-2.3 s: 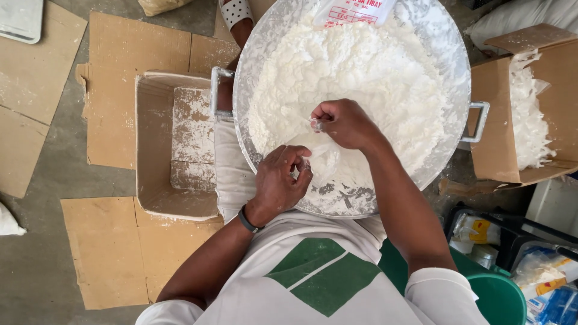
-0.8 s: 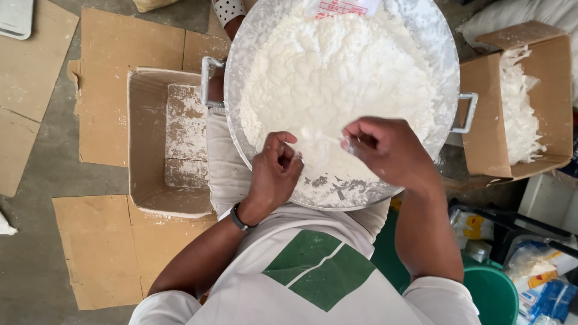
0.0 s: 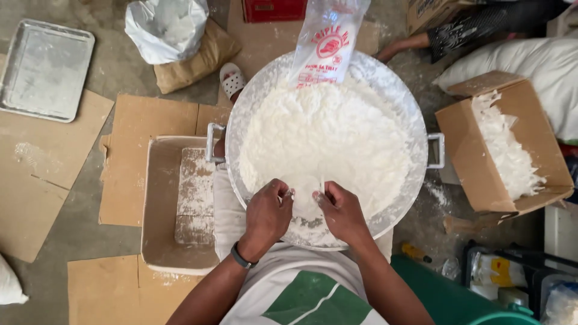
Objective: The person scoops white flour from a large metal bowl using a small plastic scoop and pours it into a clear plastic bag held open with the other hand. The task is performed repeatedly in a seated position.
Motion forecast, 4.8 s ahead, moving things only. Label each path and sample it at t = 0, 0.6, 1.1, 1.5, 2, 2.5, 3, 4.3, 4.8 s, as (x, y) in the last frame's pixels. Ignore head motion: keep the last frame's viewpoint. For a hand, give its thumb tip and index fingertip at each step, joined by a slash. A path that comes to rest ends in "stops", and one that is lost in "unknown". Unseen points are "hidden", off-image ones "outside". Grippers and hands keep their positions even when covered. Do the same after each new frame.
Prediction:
small clear plastic bag: (305, 191) (315, 195) (317, 192) (315, 189) (314, 189) (315, 186) (316, 188) (286, 160) (291, 162)
small white plastic scoop: (322, 183) (332, 175) (332, 173) (333, 174) (338, 164) (356, 159) (351, 160) (317, 180) hidden
left hand: (290, 194)/(287, 198) (301, 186)/(300, 194) (303, 181)/(301, 188) (297, 185)/(300, 186) (304, 184)/(302, 184) (300, 186)/(295, 180) (297, 180)/(303, 182) (264, 152)/(272, 153) (268, 152)/(276, 156)
right hand: (318, 196)/(320, 201) (329, 195)/(324, 202) (330, 194)/(329, 205) (331, 191)/(333, 198) (322, 188)/(337, 194) (330, 183)/(344, 182) (335, 186)/(340, 184) (318, 186)/(321, 188) (314, 192)/(316, 194)

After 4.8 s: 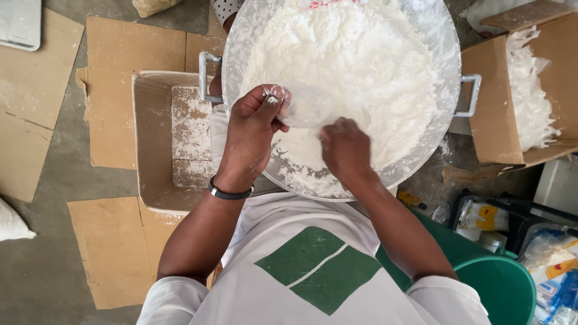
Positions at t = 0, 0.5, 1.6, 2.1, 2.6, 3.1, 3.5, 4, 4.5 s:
small clear plastic bag: (305, 106) (304, 110) (306, 114) (309, 117) (305, 117) (306, 117) (299, 117) (298, 121) (303, 128)
left hand: (277, 92)/(287, 97) (278, 99)/(287, 102) (280, 102)/(289, 105) (284, 104)/(292, 109) (277, 105)/(286, 108) (279, 107)/(287, 108) (273, 107)/(282, 107) (269, 110)/(279, 107) (276, 118)/(284, 115)
right hand: (324, 141)/(326, 143) (333, 138)/(337, 141) (337, 159)/(338, 161) (331, 185)/(330, 185) (338, 172)/(340, 175) (338, 154)/(341, 157) (353, 165)/(353, 169) (347, 152)/(349, 154) (336, 134)/(338, 137)

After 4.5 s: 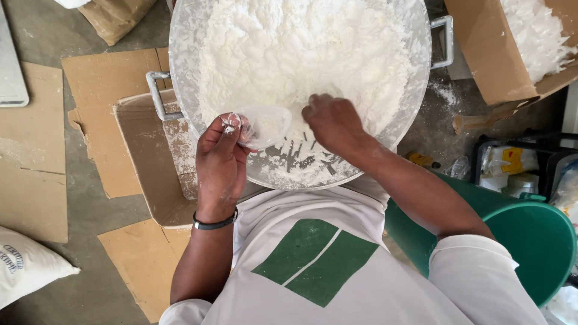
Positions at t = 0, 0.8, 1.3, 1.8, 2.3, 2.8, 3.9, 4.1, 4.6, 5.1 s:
small clear plastic bag: (265, 126) (293, 134) (291, 134) (298, 133) stops
small white plastic scoop: hidden (339, 100) (309, 104) (319, 128) (328, 110) (326, 97) (323, 109) (329, 114) (336, 110) (334, 103)
left hand: (234, 123)/(241, 119) (276, 122)/(283, 125) (270, 134)/(261, 117) (294, 150)/(293, 146) (285, 138)/(284, 132) (285, 141)/(285, 126) (286, 145)/(281, 125) stops
right hand: (311, 119)/(315, 122) (341, 112)/(346, 109) (318, 125)/(319, 119) (326, 118)/(322, 115) (335, 122)/(332, 120) (327, 111)/(326, 109) (330, 119)/(327, 107) (337, 122)/(338, 112) (339, 121)/(342, 107) (349, 125)/(344, 113)

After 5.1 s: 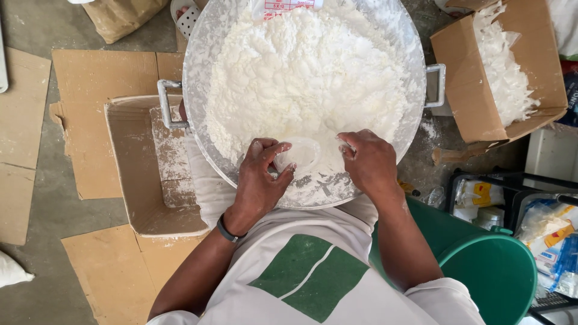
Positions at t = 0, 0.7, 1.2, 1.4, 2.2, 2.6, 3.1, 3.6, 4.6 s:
small white plastic scoop: (333, 129) (338, 135) (328, 149) (333, 148) (316, 133) (332, 135) (317, 128) (326, 133) (323, 153)
right hand: (346, 151)/(342, 139) (344, 139)/(341, 143) (345, 156)/(340, 154) (344, 151)/(341, 146) (332, 146)/(326, 140) (341, 141)/(338, 139) (326, 143)/(321, 137) (335, 142)/(332, 138) (339, 156)/(333, 151)

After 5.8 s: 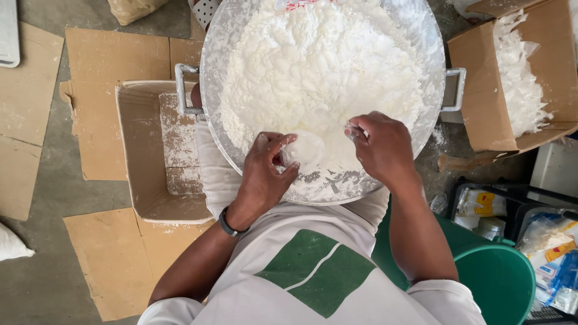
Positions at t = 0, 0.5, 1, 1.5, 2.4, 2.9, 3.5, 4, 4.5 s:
small white plastic scoop: (341, 128) (326, 130) (337, 130) (313, 130) (337, 132) (334, 152) (314, 158) (339, 129) (322, 130)
right hand: (353, 133)/(349, 127) (344, 139)/(335, 131) (347, 135)/(343, 134) (324, 137)/(319, 131) (347, 140)/(341, 139) (350, 158)/(345, 154) (324, 165)/(329, 172) (349, 134)/(346, 130) (334, 140)/(330, 132)

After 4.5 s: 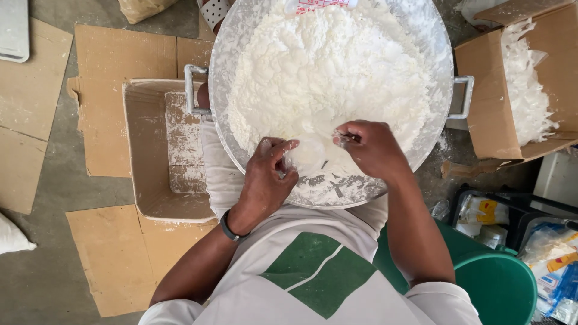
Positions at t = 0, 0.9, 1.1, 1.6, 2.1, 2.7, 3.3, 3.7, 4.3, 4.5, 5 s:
small white plastic scoop: (329, 135) (324, 136) (329, 137) (361, 134) (343, 143) (332, 166) (326, 156) (350, 148) (356, 120) (354, 119) (340, 135)
right hand: (340, 146)/(336, 137) (335, 143)/(330, 138) (342, 148)/(338, 137) (371, 140)/(366, 136) (355, 154)/(351, 149) (338, 167)/(335, 161) (338, 162)/(335, 147) (355, 152)/(352, 143) (358, 124)/(360, 118) (360, 120)/(359, 117) (347, 137)/(347, 129)

